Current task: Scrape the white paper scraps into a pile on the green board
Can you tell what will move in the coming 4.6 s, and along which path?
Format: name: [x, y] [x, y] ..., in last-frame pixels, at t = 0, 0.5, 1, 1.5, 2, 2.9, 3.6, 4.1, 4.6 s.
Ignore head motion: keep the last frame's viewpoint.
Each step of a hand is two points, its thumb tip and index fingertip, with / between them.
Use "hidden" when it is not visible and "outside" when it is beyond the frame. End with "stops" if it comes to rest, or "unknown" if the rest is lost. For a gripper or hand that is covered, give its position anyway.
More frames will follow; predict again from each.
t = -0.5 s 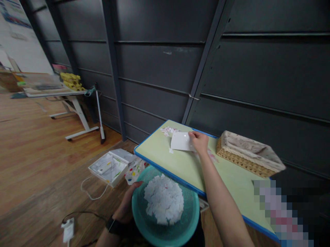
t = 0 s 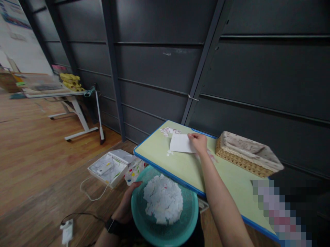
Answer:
white scraper card: [181, 143] [181, 145] [175, 149] [172, 155] [176, 137] [180, 149] [183, 136] [178, 135] [180, 136]
small clump of white paper scraps: [170, 153] [169, 156] [167, 159] [166, 165] hidden hidden hidden hidden hidden
left hand: [144, 183]/[144, 187] [143, 184]/[145, 186] [141, 183]/[142, 184] [141, 183]/[143, 179] [141, 183]/[142, 182] [141, 183]/[142, 186] [142, 183]/[144, 176] [141, 184]/[144, 182] [141, 183]/[142, 187]
right hand: [189, 135]/[187, 137] [188, 136]/[188, 139] [180, 143]/[184, 144] [179, 152]/[184, 150] [186, 135]/[186, 137] [185, 139]/[184, 142] [191, 133]/[192, 134] [186, 136]/[187, 137] [186, 137]/[187, 138]

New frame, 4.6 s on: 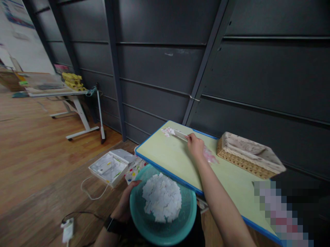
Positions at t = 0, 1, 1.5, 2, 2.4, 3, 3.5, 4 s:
white scraper card: [181, 136] [185, 137] [179, 136] [177, 138] [182, 138] [193, 141] [182, 138] [182, 137]
right hand: [188, 137]/[188, 138] [191, 136]/[192, 137] [186, 137]/[186, 138] [184, 137]/[184, 137] [191, 134]/[191, 133] [203, 134]/[203, 135] [189, 136]/[190, 138] [191, 136]/[191, 136]

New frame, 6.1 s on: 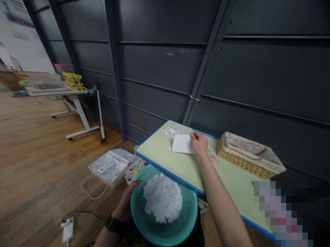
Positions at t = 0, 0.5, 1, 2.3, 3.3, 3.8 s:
white scraper card: [183, 144] [183, 145] [185, 145] [189, 148] [187, 155] [178, 164]
small clump of white paper scraps: [170, 148] [171, 152] [173, 152] [175, 160] [173, 161] hidden
right hand: [192, 135]/[189, 135] [191, 135]/[189, 136] [192, 134]/[191, 135] [197, 139]/[195, 140] [197, 149]/[196, 150] [188, 171]/[184, 167]

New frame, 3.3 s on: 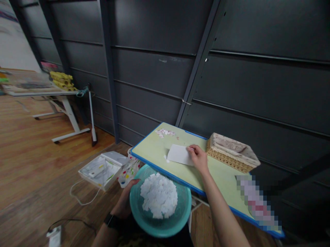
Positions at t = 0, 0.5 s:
white scraper card: [179, 154] [171, 163]
right hand: [189, 148]/[188, 149] [181, 168]/[178, 165]

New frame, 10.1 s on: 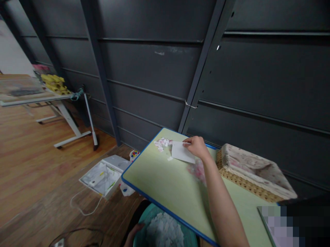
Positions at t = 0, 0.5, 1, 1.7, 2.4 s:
white scraper card: [183, 152] [178, 148] [174, 161] [167, 183] [159, 205]
small clump of white paper scraps: [170, 158] [170, 159] [168, 160] [155, 186] hidden
right hand: [185, 144]/[181, 144] [185, 144]/[185, 144] [185, 172]/[181, 167] [188, 200]/[178, 195] [176, 214]/[168, 213]

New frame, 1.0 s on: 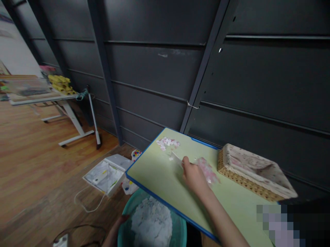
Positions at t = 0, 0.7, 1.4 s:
white scraper card: [176, 159] [170, 180] [162, 201]
small clump of white paper scraps: [171, 158] [158, 183] hidden
right hand: [187, 171]/[183, 166] [190, 196]/[180, 192] [178, 209]/[170, 208]

